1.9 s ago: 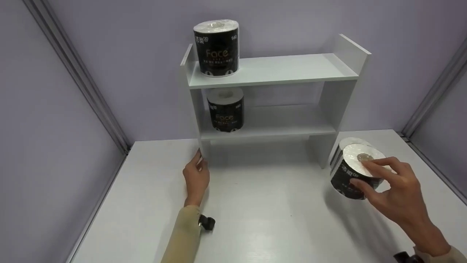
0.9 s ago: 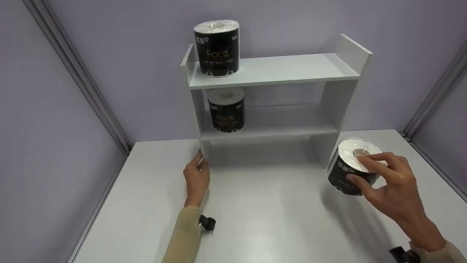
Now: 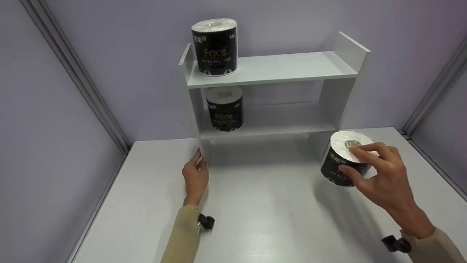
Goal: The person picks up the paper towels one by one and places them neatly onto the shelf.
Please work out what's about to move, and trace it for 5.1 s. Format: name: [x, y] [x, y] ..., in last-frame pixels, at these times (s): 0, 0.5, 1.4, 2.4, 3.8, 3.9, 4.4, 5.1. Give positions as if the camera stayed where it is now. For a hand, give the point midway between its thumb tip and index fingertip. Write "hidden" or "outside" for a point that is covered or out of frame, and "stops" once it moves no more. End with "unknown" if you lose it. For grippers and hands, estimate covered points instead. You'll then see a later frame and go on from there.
black-wrapped paper roll: [346, 159] [342, 155] [335, 148] [328, 138] [321, 128] [320, 127] [317, 124] [315, 120]
right hand: [344, 159] [339, 155] [332, 148] [326, 137] [318, 126] [318, 126] [315, 122] [312, 117]

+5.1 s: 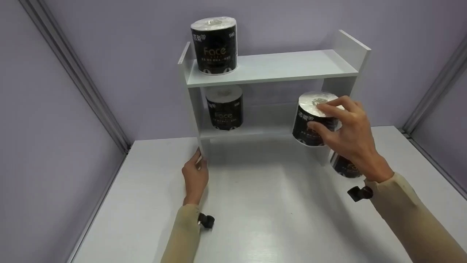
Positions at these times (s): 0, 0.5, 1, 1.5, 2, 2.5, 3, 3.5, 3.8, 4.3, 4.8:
black-wrapped paper roll: [315, 119] [314, 117] [313, 113] [311, 113] stops
right hand: [312, 116] [311, 113] [310, 110] [307, 109] [306, 109] [305, 107] [304, 107] [305, 108] [309, 109] [312, 111] [313, 112]

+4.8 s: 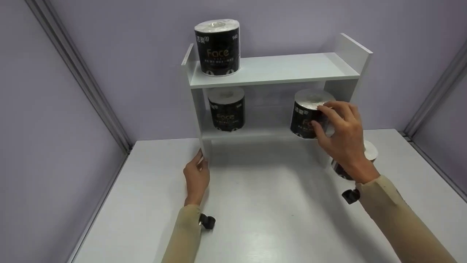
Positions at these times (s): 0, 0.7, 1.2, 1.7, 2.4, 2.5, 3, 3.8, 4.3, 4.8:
right hand: [315, 114] [315, 114] [315, 113] [315, 112] [315, 110] [315, 110] [314, 107] stops

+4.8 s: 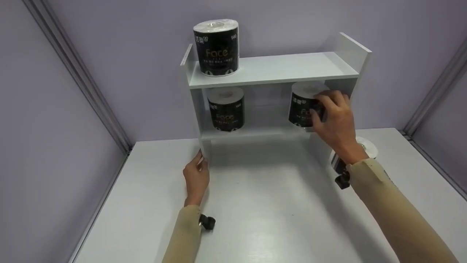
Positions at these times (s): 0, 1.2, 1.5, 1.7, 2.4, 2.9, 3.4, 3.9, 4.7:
right hand: [312, 104] [315, 108] [316, 110] [319, 112] [326, 120] [333, 124] [341, 129] [347, 136] [351, 145]

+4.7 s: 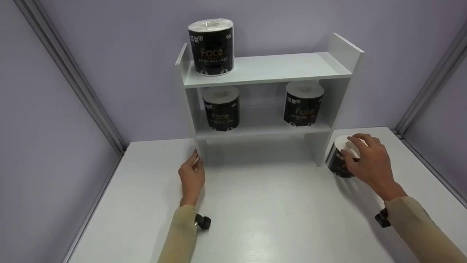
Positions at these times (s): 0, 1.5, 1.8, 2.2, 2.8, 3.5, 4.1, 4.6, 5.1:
right hand: [345, 144] [343, 152] [342, 153] [341, 154] [342, 153] stops

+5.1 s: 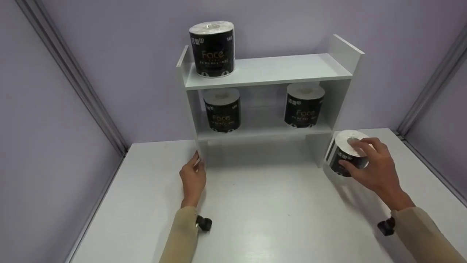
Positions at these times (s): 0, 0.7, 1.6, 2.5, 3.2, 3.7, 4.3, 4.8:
black-wrapped paper roll: [347, 153] [347, 153] [347, 153] [346, 152] [345, 150] [343, 147] [342, 146] [340, 144]
right hand: [345, 152] [345, 152] [344, 151] [343, 151] [342, 149] [341, 148] [339, 145] [338, 143]

